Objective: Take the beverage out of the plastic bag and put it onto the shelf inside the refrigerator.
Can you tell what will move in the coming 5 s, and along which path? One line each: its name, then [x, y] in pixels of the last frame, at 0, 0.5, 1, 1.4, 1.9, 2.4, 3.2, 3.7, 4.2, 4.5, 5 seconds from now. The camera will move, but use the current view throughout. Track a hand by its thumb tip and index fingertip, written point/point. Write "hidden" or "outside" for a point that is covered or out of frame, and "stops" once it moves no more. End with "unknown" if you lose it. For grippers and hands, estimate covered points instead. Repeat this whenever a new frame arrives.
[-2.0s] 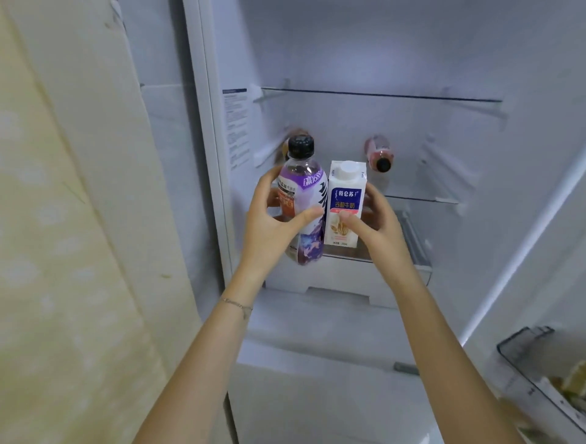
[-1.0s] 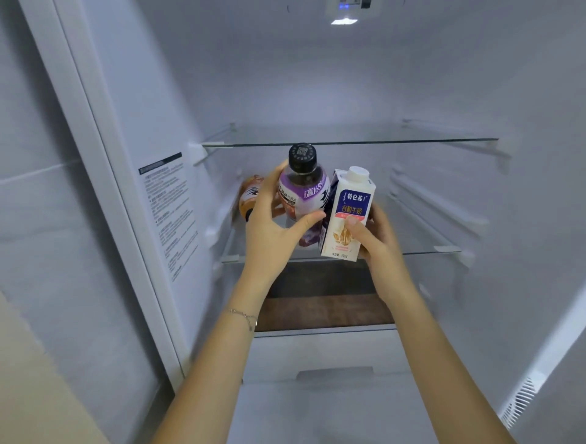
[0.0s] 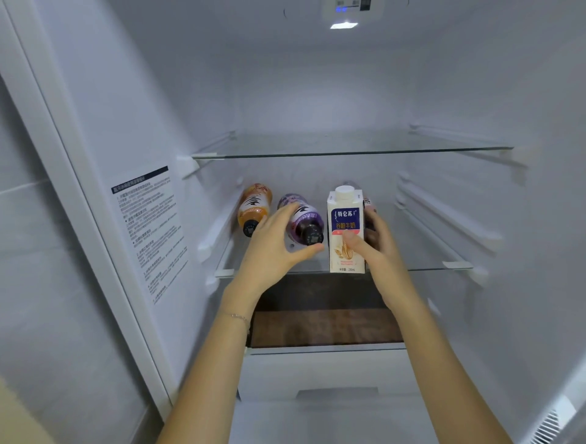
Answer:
purple drink bottle with black cap: [300, 218] [288, 208] [287, 199] [283, 202] [283, 202] [283, 202] [283, 202] [283, 202] [283, 202] [283, 202] hidden
white and blue milk carton: [346, 231] [370, 225] [370, 221] [409, 214] [395, 212] [352, 200] [337, 186] [337, 185] [337, 185] [337, 185] hidden
pink drink bottle with black cap: [366, 203] [366, 203] [366, 203] [354, 203] [324, 201] [314, 204] [314, 204] [313, 205] [313, 205] [313, 205] hidden
left hand: [322, 243]/[299, 199] [303, 231]/[281, 193] [312, 231]/[300, 192] [373, 236]/[381, 197] [351, 228]/[345, 190] [334, 227]/[327, 192] [333, 226]/[311, 191] [330, 223]/[304, 187] [364, 251]/[346, 206] [475, 341]/[436, 252] unknown
right hand: [344, 233]/[359, 206] [367, 230]/[383, 201] [365, 230]/[381, 200] [402, 220]/[424, 194] [391, 215]/[410, 190] [351, 202]/[360, 182] [339, 197]/[342, 184] [342, 209]/[365, 183] [393, 253]/[421, 208] [509, 377]/[556, 287] unknown

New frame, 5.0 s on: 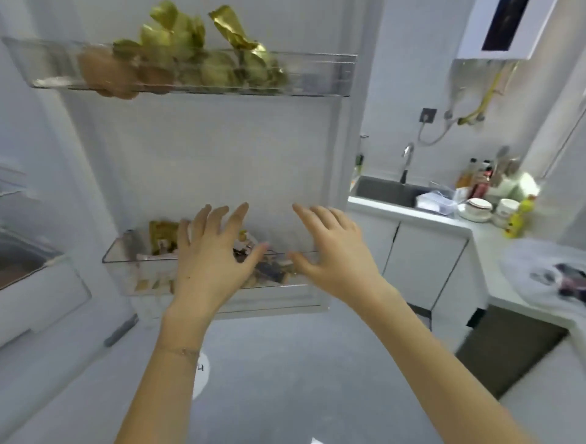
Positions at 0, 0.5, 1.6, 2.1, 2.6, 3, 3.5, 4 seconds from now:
left hand: [267, 240]/[244, 205] [466, 255]/[455, 220] [581, 274]/[574, 256] [577, 264]/[571, 249] [566, 269]/[570, 271] [533, 278]/[544, 268] [511, 275]/[530, 269] [523, 281]/[535, 272]
right hand: [289, 251]/[298, 202] [467, 267]/[491, 231] outside outside [572, 273]/[579, 269] [562, 272]/[564, 266] [542, 282]/[544, 274] [541, 297]/[541, 286]

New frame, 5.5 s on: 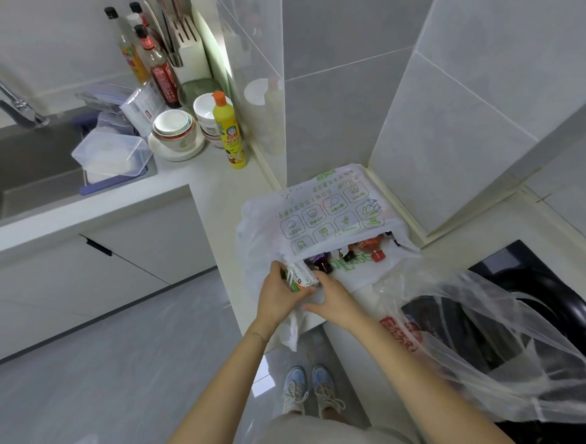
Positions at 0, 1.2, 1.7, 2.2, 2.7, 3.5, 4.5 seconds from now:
pink drink bottle with black cap: hidden hidden [293, 274] [296, 264] [297, 275] [296, 278] outside
green and white drink box with straw: [299, 276] [312, 289] [341, 270] [342, 268] [329, 280] [330, 280] outside
left hand: [316, 289]/[289, 277] [280, 293]/[281, 274] [282, 293]/[301, 277] [297, 276]/[307, 264] [304, 266]/[301, 247] [309, 296]/[297, 266] outside
right hand: [299, 306]/[304, 276] [316, 296]/[314, 276] [344, 278]/[349, 257] [344, 275]/[351, 252] [332, 287]/[333, 265] [325, 290]/[334, 272] outside

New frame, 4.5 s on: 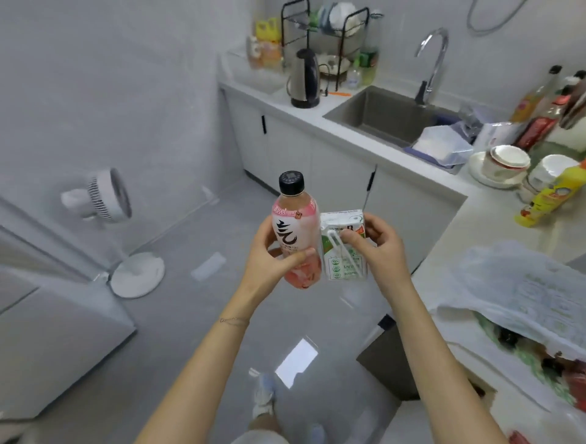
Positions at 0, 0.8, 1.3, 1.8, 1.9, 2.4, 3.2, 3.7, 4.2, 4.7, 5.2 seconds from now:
pink drink bottle with black cap: [297, 233] outside outside outside outside outside outside outside outside outside outside
green and white drink box with straw: [343, 245] outside outside outside outside outside outside outside outside outside outside
left hand: [314, 252]/[298, 218] outside outside outside outside outside outside outside outside outside outside
right hand: [341, 233]/[345, 219] outside outside outside outside outside outside outside outside outside outside

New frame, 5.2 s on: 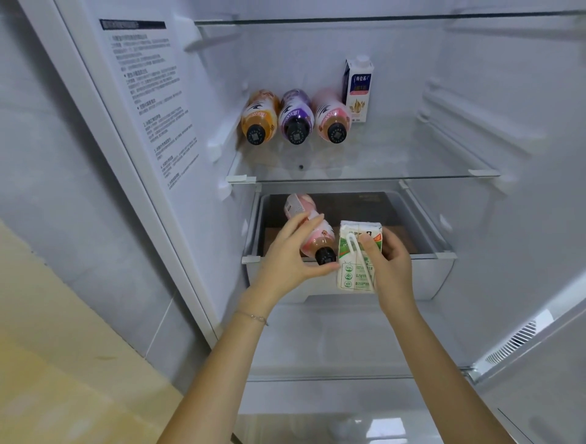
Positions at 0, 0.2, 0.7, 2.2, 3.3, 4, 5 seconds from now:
pink drink bottle with black cap: [309, 227] [302, 221] [297, 207] [269, 184] [266, 189] [266, 189] hidden
green and white drink box with straw: [360, 256] [366, 256] [363, 251] [373, 246] [399, 123] [393, 118] [386, 94]
left hand: [336, 263]/[322, 215] [325, 257]/[309, 214] [311, 237]/[307, 198] [296, 217]/[278, 188] [394, 108]/[384, 78] [395, 107]/[381, 80] [355, 111]/[334, 79]
right hand: [362, 235]/[362, 228] [368, 234]/[371, 225] [366, 230]/[369, 220] [375, 227]/[381, 214] [424, 113]/[430, 87] [393, 120]/[414, 84] [382, 97]/[395, 85]

